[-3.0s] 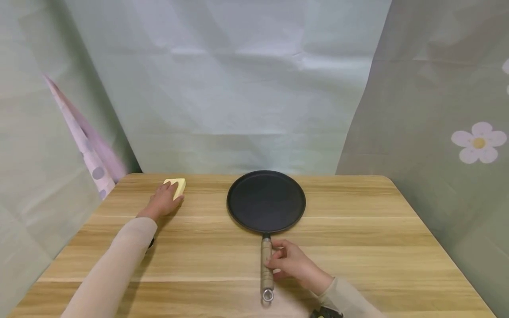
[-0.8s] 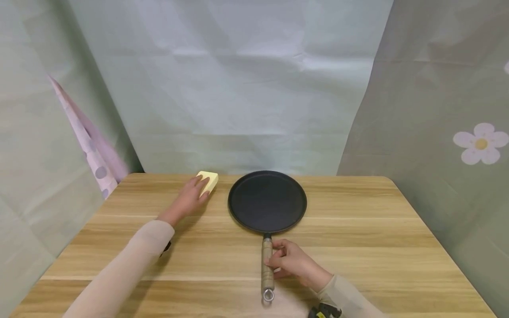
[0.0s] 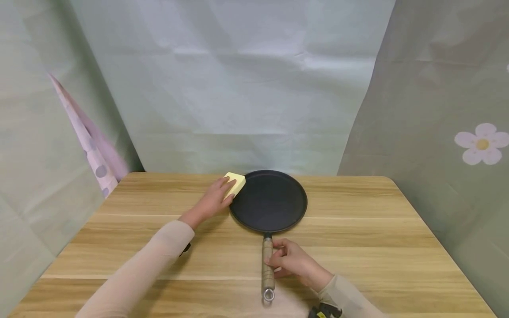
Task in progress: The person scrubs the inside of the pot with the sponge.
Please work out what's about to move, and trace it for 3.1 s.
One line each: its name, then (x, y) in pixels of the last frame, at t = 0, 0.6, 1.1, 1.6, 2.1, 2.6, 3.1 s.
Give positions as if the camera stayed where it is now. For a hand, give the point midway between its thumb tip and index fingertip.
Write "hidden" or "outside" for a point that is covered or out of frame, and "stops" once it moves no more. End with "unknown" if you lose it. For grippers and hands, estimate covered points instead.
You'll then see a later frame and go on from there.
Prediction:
yellow sponge: (232, 185) (250, 191) (258, 196) (259, 200) (260, 200) (263, 205) (266, 208)
left hand: (225, 188) (244, 194) (252, 199) (253, 205) (254, 207) (255, 212) (257, 216)

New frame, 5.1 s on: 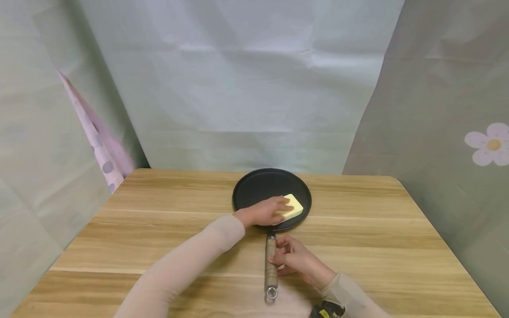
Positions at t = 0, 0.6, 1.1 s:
left hand: (280, 214) (287, 211) (289, 208)

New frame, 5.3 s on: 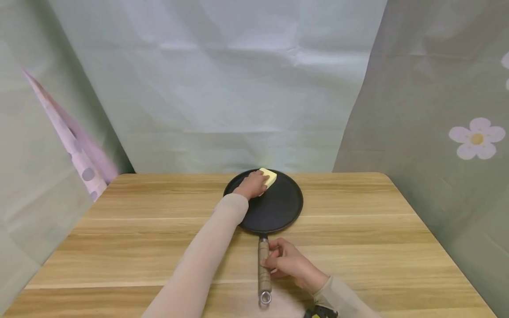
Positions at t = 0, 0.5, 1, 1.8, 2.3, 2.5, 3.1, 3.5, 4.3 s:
yellow sponge: (264, 180) (258, 181) (251, 182) (249, 187) (249, 190) (248, 193) (250, 197) (250, 200) (254, 204)
left hand: (260, 181) (253, 182) (245, 183) (242, 189) (242, 195) (242, 197) (243, 203) (244, 206) (248, 211)

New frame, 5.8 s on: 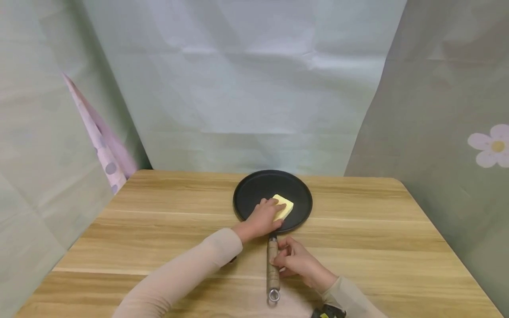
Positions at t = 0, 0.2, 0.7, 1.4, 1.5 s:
yellow sponge: (280, 208) (279, 205) (266, 195) (235, 184) (232, 184)
left hand: (276, 214) (275, 211) (262, 199) (233, 185) (229, 184)

